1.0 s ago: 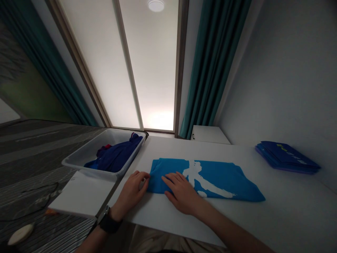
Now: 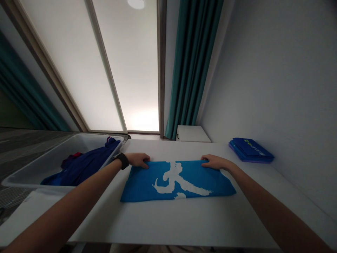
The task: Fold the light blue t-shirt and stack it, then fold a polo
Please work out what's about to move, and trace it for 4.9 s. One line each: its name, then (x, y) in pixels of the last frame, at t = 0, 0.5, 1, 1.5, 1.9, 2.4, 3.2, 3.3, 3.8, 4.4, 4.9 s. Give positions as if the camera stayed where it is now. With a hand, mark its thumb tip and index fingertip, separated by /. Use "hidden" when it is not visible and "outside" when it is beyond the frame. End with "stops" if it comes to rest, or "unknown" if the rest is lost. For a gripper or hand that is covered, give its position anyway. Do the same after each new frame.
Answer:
light blue t-shirt: (178, 180) (176, 156) (175, 161) (175, 174) (174, 175) (173, 175) (180, 177) (179, 177) (180, 177) (181, 177) (176, 178)
left hand: (148, 169)/(148, 167) (149, 146)/(149, 145) (143, 170)/(144, 170) (137, 185)/(139, 185) (138, 188)/(139, 186) (138, 186)/(139, 185) (137, 185)/(138, 186) (137, 185)/(139, 186) (130, 179)/(133, 180) (139, 160)/(140, 162) (139, 169)/(138, 171)
right hand: (202, 165)/(201, 164) (206, 145)/(205, 145) (210, 172)/(206, 169) (218, 188)/(211, 185) (224, 194)/(214, 188) (218, 189)/(212, 181) (150, 183)/(146, 173) (145, 180)/(145, 169) (149, 186)/(148, 172) (157, 180)/(155, 168) (177, 170)/(175, 160)

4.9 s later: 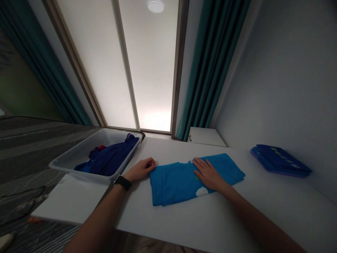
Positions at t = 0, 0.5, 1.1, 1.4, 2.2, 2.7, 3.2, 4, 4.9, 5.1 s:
light blue t-shirt: (193, 180) (197, 176) (198, 176) (199, 177) (200, 176) (199, 175) (199, 176) (191, 174) (191, 178) (195, 177)
left hand: (157, 166)/(155, 168) (157, 166)/(155, 168) (154, 167)/(157, 160) (160, 193)/(162, 174) (162, 198)/(162, 175) unknown
right hand: (194, 171)/(191, 161) (174, 182)/(168, 175) (163, 193)/(160, 180) (167, 189)/(162, 178) (168, 173)/(165, 171) (166, 169)/(165, 169) (166, 168)/(165, 166) (194, 160)/(193, 155) (191, 167)/(187, 161) (172, 169)/(167, 165)

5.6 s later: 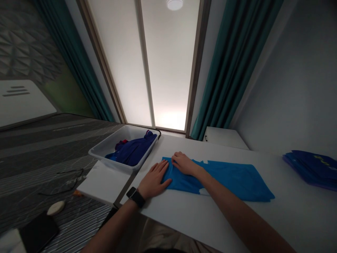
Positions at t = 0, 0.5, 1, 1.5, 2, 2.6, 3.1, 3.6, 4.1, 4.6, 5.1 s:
light blue t-shirt: (214, 177) (214, 178) (213, 177) (213, 178) (207, 177) (205, 182) (198, 181) stops
left hand: (171, 181)/(171, 164) (171, 179)/(170, 163) (170, 179)/(169, 163) (167, 173)/(166, 159) (186, 170)/(185, 159) (186, 169)/(187, 158) (234, 177)/(237, 174) (230, 173)/(231, 173) stops
right hand: (173, 163)/(172, 164) (173, 162)/(170, 160) (170, 169)/(170, 158) (181, 177)/(178, 165) (225, 170)/(224, 161) (240, 174)/(232, 167) (241, 175)/(233, 168) (252, 179)/(240, 170) (258, 193)/(245, 180) (268, 191)/(256, 182) (258, 196)/(249, 186)

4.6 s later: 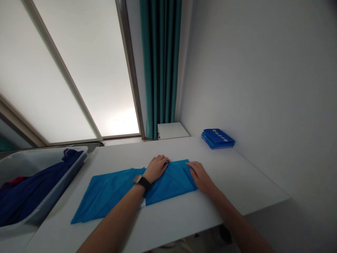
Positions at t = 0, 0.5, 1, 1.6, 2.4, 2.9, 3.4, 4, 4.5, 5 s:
light blue t-shirt: (140, 188) (140, 188) (140, 188) (142, 188) (143, 187) (147, 186) stops
left hand: (167, 164)/(169, 164) (168, 164)/(169, 164) (167, 163)/(170, 161) (178, 185)/(178, 171) (166, 184)/(166, 170) (124, 187)/(126, 172) (114, 179)/(116, 177) (115, 174)/(115, 176) (147, 189)/(146, 173) (126, 188)/(129, 172)
right hand: (191, 169)/(186, 164) (186, 176)/(181, 170) (188, 175)/(181, 172) (190, 168)/(183, 163) (171, 180)/(167, 168) (170, 181)/(167, 168) (170, 181)/(169, 168) (171, 181)/(169, 168) (150, 180)/(152, 166) (157, 175)/(163, 163)

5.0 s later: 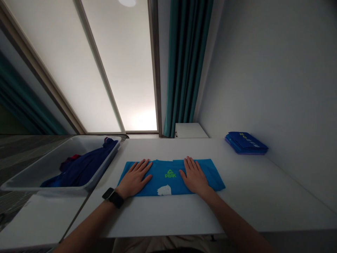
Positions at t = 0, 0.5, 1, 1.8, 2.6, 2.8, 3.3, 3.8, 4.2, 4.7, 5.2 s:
left hand: (151, 176)/(153, 163) (150, 176)/(153, 163) (151, 176)/(153, 163) (202, 178)/(200, 164) (212, 176)/(211, 165) stops

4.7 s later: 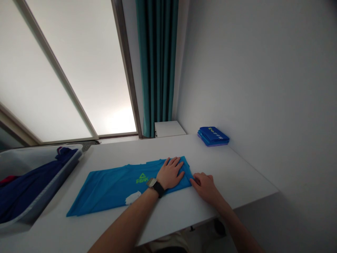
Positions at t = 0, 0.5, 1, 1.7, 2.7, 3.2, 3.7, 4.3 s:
left hand: (184, 172)/(184, 163) (184, 172)/(185, 163) (191, 167)/(190, 167) (187, 166)/(190, 165) (183, 162)/(185, 163) (183, 160)/(183, 159) (187, 164)/(191, 163) (181, 171)/(186, 170)
right hand: (191, 178)/(194, 185) (193, 175)/(196, 182) (194, 175)/(196, 182) (195, 177)/(196, 181) (194, 177)/(192, 177) (195, 176)/(195, 180) (192, 177)/(192, 175) (197, 166)/(191, 165)

